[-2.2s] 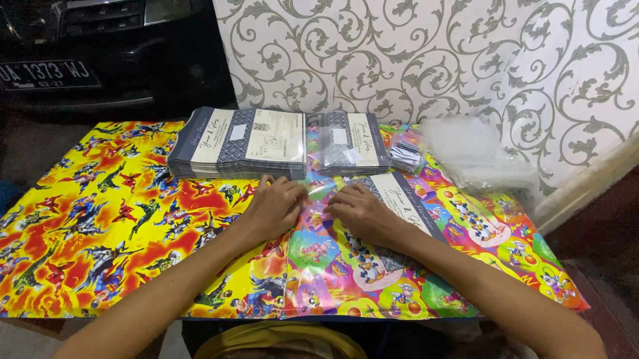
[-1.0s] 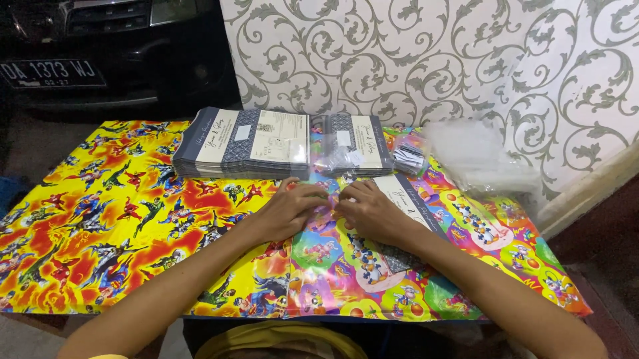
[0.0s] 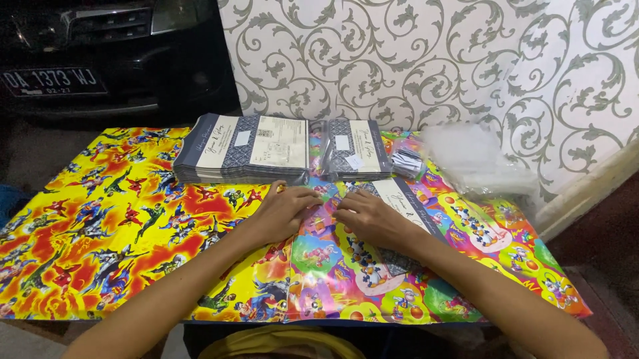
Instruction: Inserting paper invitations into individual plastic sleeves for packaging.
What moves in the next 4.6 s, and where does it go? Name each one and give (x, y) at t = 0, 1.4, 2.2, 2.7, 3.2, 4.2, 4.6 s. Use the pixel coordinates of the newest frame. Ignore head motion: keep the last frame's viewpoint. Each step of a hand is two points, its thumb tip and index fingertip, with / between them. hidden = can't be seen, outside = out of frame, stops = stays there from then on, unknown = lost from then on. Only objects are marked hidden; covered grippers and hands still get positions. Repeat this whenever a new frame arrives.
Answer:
clear plastic sleeve: (326, 195) (323, 185) (327, 195) (328, 193) (329, 175) (324, 172) (324, 189)
left hand: (309, 211)/(321, 204) (311, 214)/(330, 207) (309, 213)/(328, 206) (309, 200)/(325, 192) (301, 176)/(316, 212) (308, 194)/(299, 175) (311, 200)/(305, 183)
right hand: (333, 223)/(335, 218) (346, 211)/(340, 212) (339, 215)/(346, 214) (345, 207)/(342, 206) (357, 187)/(351, 183) (362, 202)/(369, 197) (348, 197)/(346, 181)

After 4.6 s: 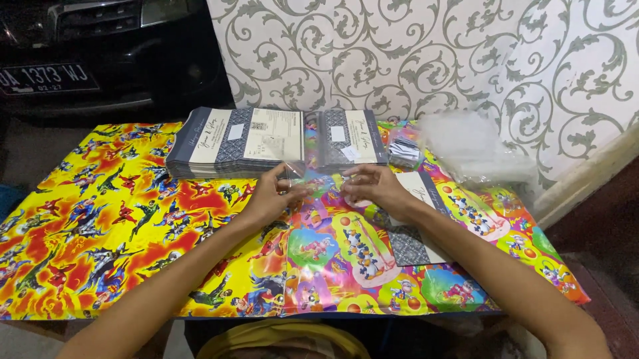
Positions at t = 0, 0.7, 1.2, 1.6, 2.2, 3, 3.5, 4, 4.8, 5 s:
clear plastic sleeve: (321, 182) (325, 193) (324, 194) (329, 193) stops
navy and cream invitation card: (415, 217) (415, 217) (415, 217) (415, 217) (415, 217) (415, 217) (427, 219) (430, 224) (432, 191) (420, 177)
left hand: (308, 194)/(302, 176) (302, 214)/(310, 213) (300, 205)/(310, 215) (312, 208)/(310, 215) (300, 188)/(304, 217) (313, 209)/(304, 209) (313, 214)/(300, 220) (308, 190)/(300, 203) (315, 203)/(317, 193) (320, 204)/(321, 193)
right hand: (345, 190)/(343, 173) (355, 202)/(348, 202) (371, 194)/(347, 201) (361, 199)/(341, 209) (372, 195)/(365, 205) (357, 181)/(355, 177) (397, 184)/(406, 183) (396, 204)/(418, 184) (418, 147)/(427, 151) (426, 135)/(423, 145)

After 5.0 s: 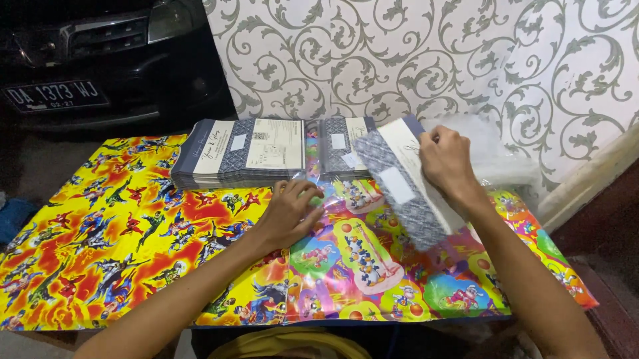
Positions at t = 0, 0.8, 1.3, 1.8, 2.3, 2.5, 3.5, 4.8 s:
clear plastic sleeve: (329, 195) (302, 185) (303, 186) (306, 187) (306, 188) (306, 186) (297, 191) (293, 204)
navy and cream invitation card: (411, 182) (342, 202) (348, 191) (354, 186) (353, 188) (356, 183) (337, 210) (339, 214)
left hand: (322, 210)/(323, 199) (315, 191)/(309, 213) (327, 203)/(316, 220) (330, 213)/(317, 230) (336, 238)/(316, 242) (338, 236)/(313, 247) (327, 229)/(307, 244) (297, 179)/(293, 214)
right hand: (425, 139)/(423, 149) (362, 163)/(353, 188) (375, 159)/(357, 183) (389, 159)/(370, 174) (390, 160)/(374, 173) (393, 156)/(377, 169) (356, 167)/(350, 189) (354, 168)/(351, 185)

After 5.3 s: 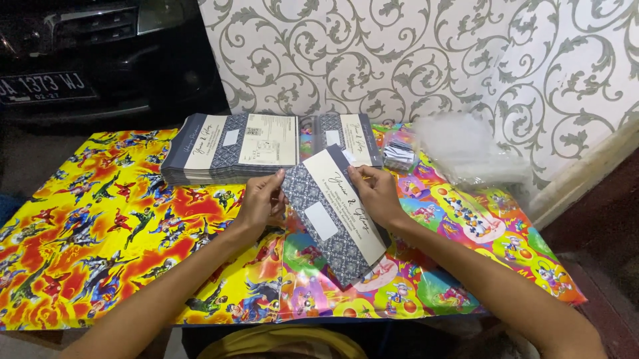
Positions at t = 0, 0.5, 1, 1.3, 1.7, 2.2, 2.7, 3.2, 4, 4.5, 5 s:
clear plastic sleeve: (284, 201) (294, 182) (296, 181) (290, 191) (294, 182) (298, 184) (298, 186) (298, 185) (319, 190) stops
navy and cream invitation card: (334, 214) (347, 228) (344, 206) (325, 183) (334, 177) (338, 172) (339, 169) (340, 171) (369, 243) (366, 252) (370, 254)
left hand: (282, 167)/(285, 202) (311, 193)/(297, 208) (314, 194)/(310, 211) (290, 175)/(295, 191) (313, 195)/(310, 213) (319, 209)/(307, 227) (321, 212)/(309, 231) (322, 217)/(310, 234) (315, 214)/(314, 197) (319, 216)/(323, 195) (319, 216)/(321, 198)
right hand: (349, 167)/(344, 185) (353, 160)/(353, 184) (362, 156)/(351, 178) (352, 162)/(341, 180) (360, 156)/(347, 185) (367, 154)/(350, 186) (372, 153)/(356, 188) (366, 160)/(358, 166) (358, 201)/(355, 212) (352, 213)/(356, 218) (349, 217)/(361, 218)

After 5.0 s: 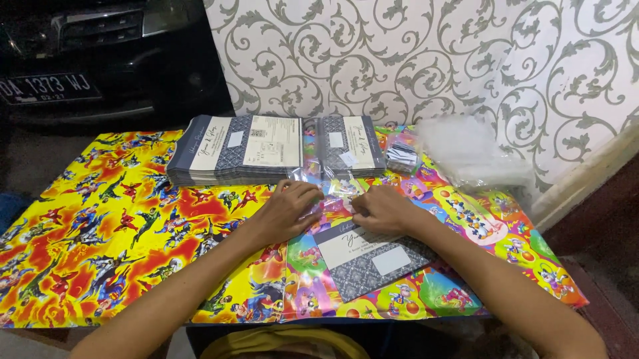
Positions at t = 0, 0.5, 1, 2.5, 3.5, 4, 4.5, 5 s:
navy and cream invitation card: (372, 254) (370, 252) (371, 251) (377, 235) (377, 243) (384, 235) (366, 241) (363, 236)
left hand: (321, 217)/(324, 199) (317, 207)/(315, 204) (320, 212)/(317, 207) (311, 205)/(317, 204) (314, 207)/(317, 205) (316, 204)/(318, 202) (314, 201)/(308, 194) (301, 206)/(293, 192)
right hand: (352, 218)/(363, 218) (350, 216)/(368, 219) (352, 217)/(367, 220) (357, 203)/(371, 209) (366, 204)/(366, 209) (378, 207)/(375, 212) (364, 209)/(376, 215) (363, 206)/(378, 215)

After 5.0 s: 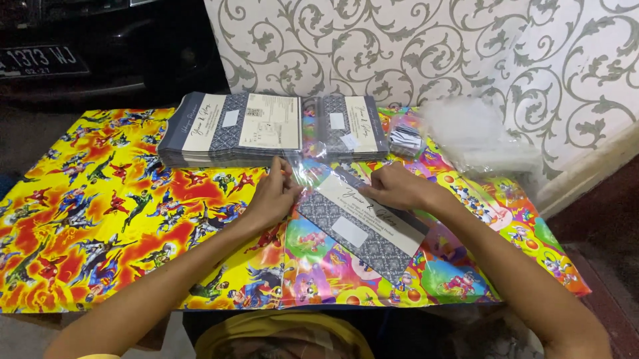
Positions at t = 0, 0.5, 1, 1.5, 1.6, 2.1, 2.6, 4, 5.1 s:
navy and cream invitation card: (363, 220) (362, 220) (361, 220) (359, 219) (359, 219) (359, 220) (357, 222) (337, 200) (328, 193)
left hand: (299, 189)/(291, 174) (296, 188)/(290, 174) (293, 185)/(290, 171) (290, 183)/(287, 171) (291, 184)/(288, 171) (291, 185)/(288, 171) (294, 187)/(288, 171) (296, 179)/(282, 159) (297, 177)/(284, 159)
right hand: (364, 190)/(379, 199) (366, 186)/(382, 196) (369, 183)/(381, 196) (370, 181)/(378, 194) (369, 183)/(378, 197) (371, 184)/(380, 201) (368, 187)/(374, 197) (361, 182)/(363, 188) (346, 243)/(338, 221)

